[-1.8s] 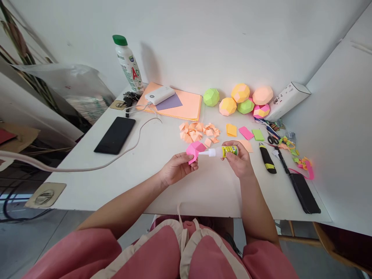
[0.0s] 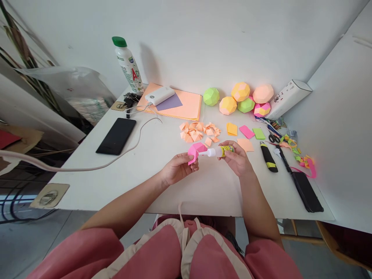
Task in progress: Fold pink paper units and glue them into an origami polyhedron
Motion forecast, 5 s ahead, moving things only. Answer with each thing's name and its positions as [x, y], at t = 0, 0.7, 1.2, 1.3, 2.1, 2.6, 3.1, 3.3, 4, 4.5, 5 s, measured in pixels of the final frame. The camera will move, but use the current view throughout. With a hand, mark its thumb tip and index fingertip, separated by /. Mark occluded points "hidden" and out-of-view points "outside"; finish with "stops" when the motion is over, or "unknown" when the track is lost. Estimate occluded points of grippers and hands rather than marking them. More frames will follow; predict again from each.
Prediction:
pink folded paper assembly: [195, 151] [195, 150] [190, 146] [188, 144] [188, 143] [188, 144] [190, 146] [190, 146] [194, 150] [200, 156] [198, 174]
small glue bottle with yellow label: [221, 151] [241, 141] [249, 147] [248, 148] [251, 152] stops
peach folded paper unit: hidden hidden hidden hidden [202, 151] [199, 153] [197, 155] [197, 155] [209, 154] [212, 154] [205, 162]
left hand: [195, 157]/[191, 164] [193, 155]/[189, 162] [188, 151]/[186, 156] [187, 149]/[184, 154] [187, 147]/[187, 151] [188, 148]/[190, 151] [191, 151]/[192, 155] [191, 152]/[193, 155] [195, 158]/[196, 159] [197, 158]/[198, 150] [200, 168]/[197, 168]
right hand: [226, 152]/[223, 145] [241, 147]/[245, 145] [245, 153]/[248, 147] [244, 153]/[248, 147] [205, 153]/[202, 156] [203, 160]/[197, 154] [201, 163]/[198, 163] [199, 161]/[200, 160] [214, 151]/[212, 156] [215, 152]/[213, 155] [209, 160]/[208, 163]

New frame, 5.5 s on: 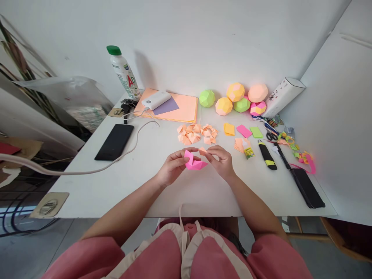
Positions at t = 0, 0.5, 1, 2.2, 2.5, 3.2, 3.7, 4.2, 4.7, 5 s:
small glue bottle with yellow label: [248, 150] [246, 147] [251, 140] [217, 153] stops
peach folded paper unit: [202, 151] [200, 154] [201, 154] [198, 146] [199, 147] [198, 147] [198, 146] stops
right hand: [207, 154]/[204, 155] [234, 144]/[234, 137] [247, 145]/[249, 137] [217, 156]/[211, 146] [217, 157]/[210, 146] [215, 157]/[209, 146] [213, 158]/[208, 147] [214, 158]/[208, 147] [216, 156]/[210, 145] [217, 155]/[212, 145]

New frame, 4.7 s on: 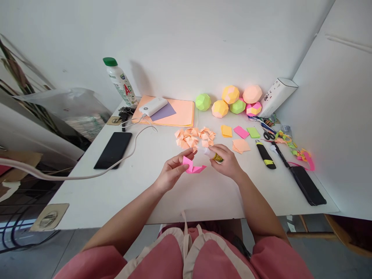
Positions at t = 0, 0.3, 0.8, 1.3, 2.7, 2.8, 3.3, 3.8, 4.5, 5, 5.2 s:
pink folded paper assembly: [192, 167] [192, 166] [192, 171] [192, 176] [193, 177] [194, 178] [193, 178] [193, 174] [194, 170] [192, 169] [191, 168]
small glue bottle with yellow label: [214, 155] [214, 155] [236, 148] [237, 154] stops
peach folded paper unit: [195, 148] [194, 147] [198, 156] [203, 165] [201, 170] [202, 171] [202, 171] [199, 172] [199, 170] stops
right hand: [214, 158]/[207, 148] [214, 158]/[209, 148] [234, 153]/[236, 144] [214, 157]/[211, 151] [202, 167]/[204, 169] [201, 168]/[203, 169] [201, 168]/[204, 170] [200, 168]/[202, 170] stops

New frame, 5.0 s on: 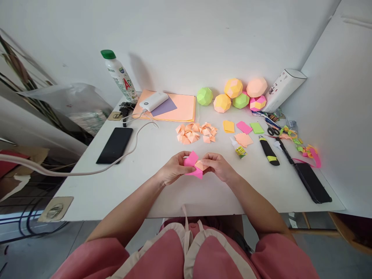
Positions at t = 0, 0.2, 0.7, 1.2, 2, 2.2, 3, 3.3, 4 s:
left hand: [196, 169]/[194, 157] [196, 168]/[193, 156] [195, 165]/[192, 156] [196, 167]/[193, 155] [194, 157]/[191, 162] [193, 155]/[190, 161] stops

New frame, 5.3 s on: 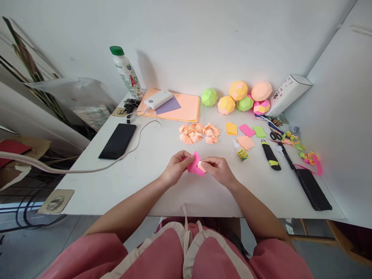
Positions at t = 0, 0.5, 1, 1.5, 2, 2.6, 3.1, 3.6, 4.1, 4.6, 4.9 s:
peach folded paper unit: [202, 167] [201, 168] [201, 171] [202, 165] [201, 168] [201, 169] [199, 155] [198, 160] stops
left hand: [194, 155]/[191, 161] [195, 158]/[190, 164] [197, 159]/[193, 165] [197, 159]/[190, 165] [198, 161]/[192, 166] [199, 163]/[194, 167] [195, 155]/[196, 160] [196, 159]/[194, 163] [199, 163]/[194, 164] stops
right hand: [203, 164]/[200, 169] [201, 166]/[200, 168] [200, 167]/[201, 168] [204, 162]/[202, 157] [202, 165]/[203, 160] [202, 166]/[202, 161] [204, 163]/[202, 158] [202, 166]/[205, 169] stops

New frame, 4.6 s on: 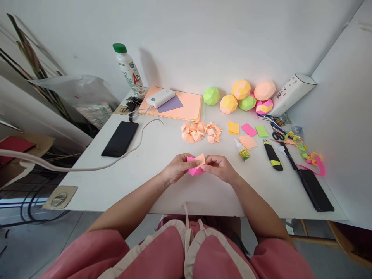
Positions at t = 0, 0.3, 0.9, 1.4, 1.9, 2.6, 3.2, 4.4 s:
pink folded paper assembly: [195, 168] [196, 168] [199, 164] [199, 164] [201, 167] [201, 157] [201, 159] [200, 166]
peach folded paper unit: [200, 160] [200, 161] [203, 156] [204, 157] [206, 159] [208, 157] [207, 160] [205, 161]
left hand: [201, 163]/[195, 163] [201, 163]/[196, 163] [202, 163]/[205, 162] [202, 163]/[205, 163] [201, 161]/[205, 164] [197, 154]/[203, 158] [198, 156]/[197, 162] [200, 160]/[199, 164]
right hand: [203, 166]/[209, 169] [204, 167]/[207, 170] [205, 158]/[206, 164] [203, 161]/[203, 164] [211, 149]/[205, 160] [213, 150]/[211, 157] [210, 153]/[209, 160] [206, 157]/[206, 164]

